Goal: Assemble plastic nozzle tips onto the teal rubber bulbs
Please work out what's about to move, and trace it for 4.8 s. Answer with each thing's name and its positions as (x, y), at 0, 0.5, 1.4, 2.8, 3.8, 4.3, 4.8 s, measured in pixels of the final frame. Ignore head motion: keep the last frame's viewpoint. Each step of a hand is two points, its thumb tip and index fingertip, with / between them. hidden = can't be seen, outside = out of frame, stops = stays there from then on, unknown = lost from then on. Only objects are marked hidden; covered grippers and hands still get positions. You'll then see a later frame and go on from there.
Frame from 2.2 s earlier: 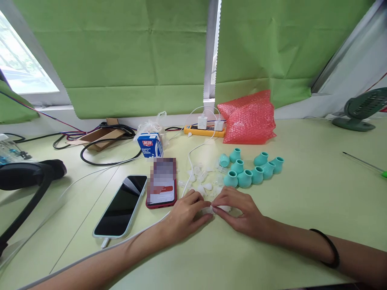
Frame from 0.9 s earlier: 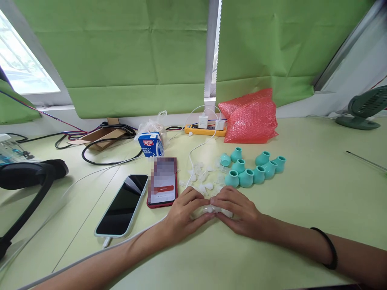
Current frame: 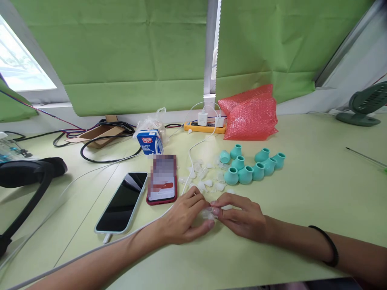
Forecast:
teal rubber bulb: (232, 176) (232, 176) (231, 178) (233, 214) (233, 226) (190, 206) (201, 220)
clear plastic connector tube: (209, 213) (207, 213) (207, 199) (212, 219) (212, 232) (197, 199) (214, 215)
left hand: (212, 223)/(212, 214) (211, 222)/(212, 216) (208, 209)/(210, 193) (219, 231)/(206, 225) (226, 241)/(211, 235) (202, 204)/(199, 198) (215, 224)/(216, 208)
right hand: (219, 216)/(217, 217) (220, 217)/(215, 218) (229, 179)/(235, 176) (227, 228)/(220, 215) (229, 257)/(218, 231) (237, 199)/(226, 194) (232, 202)/(229, 198)

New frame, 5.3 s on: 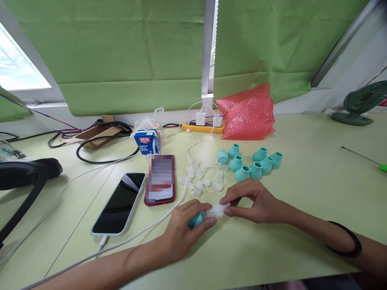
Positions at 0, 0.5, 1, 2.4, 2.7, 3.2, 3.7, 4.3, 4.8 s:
teal rubber bulb: (196, 220) (196, 223) (195, 225) (209, 150) stops
clear plastic connector tube: (210, 213) (209, 215) (209, 216) (211, 141) stops
white nozzle tip: (220, 210) (219, 212) (218, 212) (211, 136) stops
clear plastic connector tube: (219, 179) (219, 179) (219, 179) (219, 179) (219, 179) (219, 179) (222, 181) (222, 186) (226, 183)
white nozzle tip: (225, 208) (225, 208) (225, 208) (225, 208) (225, 208) (225, 201) (221, 205) (218, 204) (226, 216)
left hand: (213, 221)/(213, 212) (212, 222)/(214, 212) (210, 223)/(215, 213) (219, 237)/(218, 230) (219, 227)/(221, 221) (223, 226)/(231, 212) (220, 220)/(225, 216) (218, 222)/(226, 208) (207, 201)/(213, 195)
right hand: (227, 215)/(220, 208) (223, 217)/(216, 210) (218, 223)/(218, 220) (219, 205)/(216, 204) (223, 201)/(214, 197) (226, 189)/(217, 185) (223, 190)/(218, 178) (223, 187)/(224, 182) (228, 190)/(228, 186)

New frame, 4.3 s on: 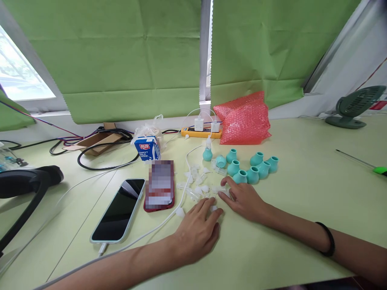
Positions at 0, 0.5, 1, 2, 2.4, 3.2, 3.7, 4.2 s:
clear plastic connector tube: (220, 190) (223, 188) (222, 219) (231, 200) (230, 199) (228, 200) (229, 201) (221, 192)
white nozzle tip: (215, 209) (222, 220) stops
left hand: (216, 227)/(224, 213) (205, 205)/(211, 200) (213, 206)/(217, 202) (230, 205)/(236, 197) (228, 204)/(235, 197) (224, 205)/(233, 201) (227, 201)/(230, 200) (229, 199)/(225, 191)
right hand: (220, 192)/(222, 187) (225, 194)/(225, 190) (227, 222)/(223, 220) (228, 192)/(227, 210) (226, 190)/(226, 212) (228, 193)/(227, 209) (228, 196)/(228, 210) (231, 203)/(227, 208)

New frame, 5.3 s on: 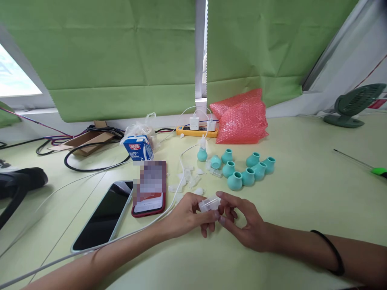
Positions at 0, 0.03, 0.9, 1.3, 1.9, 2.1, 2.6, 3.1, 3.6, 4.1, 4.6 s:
teal rubber bulb: (235, 181) (235, 181) (235, 181) (235, 181) (235, 181) (235, 181) (231, 183) (227, 187) (231, 198) (234, 214) (233, 223)
clear plastic connector tube: (209, 205) (209, 205) (213, 207) (204, 208) (195, 190) (199, 198) (200, 198) (206, 205) (212, 212) (215, 214) (218, 227)
left hand: (222, 216)/(220, 224) (222, 217)/(219, 226) (223, 217)/(218, 215) (214, 216)/(200, 224) (205, 193)/(205, 191) (210, 202)/(210, 206) (209, 203)/(209, 199) (220, 211)/(205, 219) (222, 215)/(207, 229) (224, 217)/(208, 233) (226, 232)/(211, 240)
right hand: (222, 218)/(217, 196) (222, 218)/(216, 197) (221, 216)/(216, 205) (225, 217)/(218, 209) (220, 214)/(212, 204) (224, 198)/(217, 189) (230, 183)/(226, 176) (227, 190)/(224, 181) (227, 205)/(222, 195) (230, 207)/(227, 211) (232, 223)/(232, 227)

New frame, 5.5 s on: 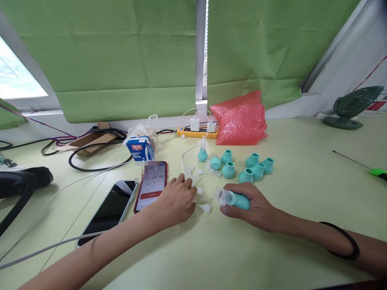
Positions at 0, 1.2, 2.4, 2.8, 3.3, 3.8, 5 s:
teal rubber bulb: (240, 201) (240, 212) (248, 225) (248, 223) (240, 214) (240, 216) (244, 201)
clear plastic connector tube: (225, 197) (217, 200) (222, 208) (222, 207) (223, 211) (222, 213) (231, 196)
white nozzle tip: hidden (206, 190) (208, 201) (209, 199) (210, 206) (211, 209) (220, 193)
left hand: (194, 200)/(195, 196) (209, 193)/(210, 189) (208, 209)/(211, 197) (210, 206)/(211, 198) (210, 215)/(214, 206) (211, 216)/(216, 208) (213, 206)/(216, 185)
right hand: (220, 208)/(227, 210) (219, 214)/(226, 219) (223, 220)/(235, 229) (223, 220)/(236, 229) (222, 228)/(230, 228) (221, 230)/(230, 228) (229, 203)/(225, 197)

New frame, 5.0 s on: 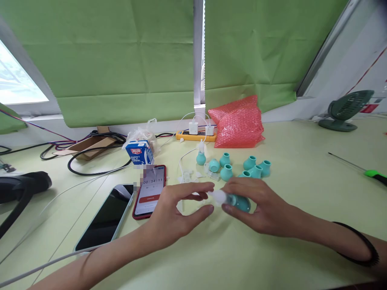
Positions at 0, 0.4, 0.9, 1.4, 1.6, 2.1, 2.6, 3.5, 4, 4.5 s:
teal rubber bulb: (241, 204) (241, 150) (238, 162) stops
clear plastic connector tube: (229, 199) (247, 139) (241, 153) stops
white nozzle tip: (218, 196) (253, 131) (243, 148) (240, 147) stops
left hand: (211, 209)/(213, 188) (207, 203)/(215, 195) (205, 204)/(215, 197) (197, 199)/(203, 195) (192, 201)/(200, 191) (192, 200)/(200, 187) (198, 202)/(203, 195) (200, 205)/(203, 199) (201, 202)/(201, 197) (201, 209)/(205, 199)
right hand: (226, 206)/(223, 200) (244, 144)/(246, 143) (239, 151)/(240, 149) (243, 145)/(244, 137) (233, 166)/(231, 155) (211, 220)/(197, 196) (212, 203)/(209, 205) (215, 202)/(210, 203) (214, 202)/(209, 201) (215, 201)/(211, 199)

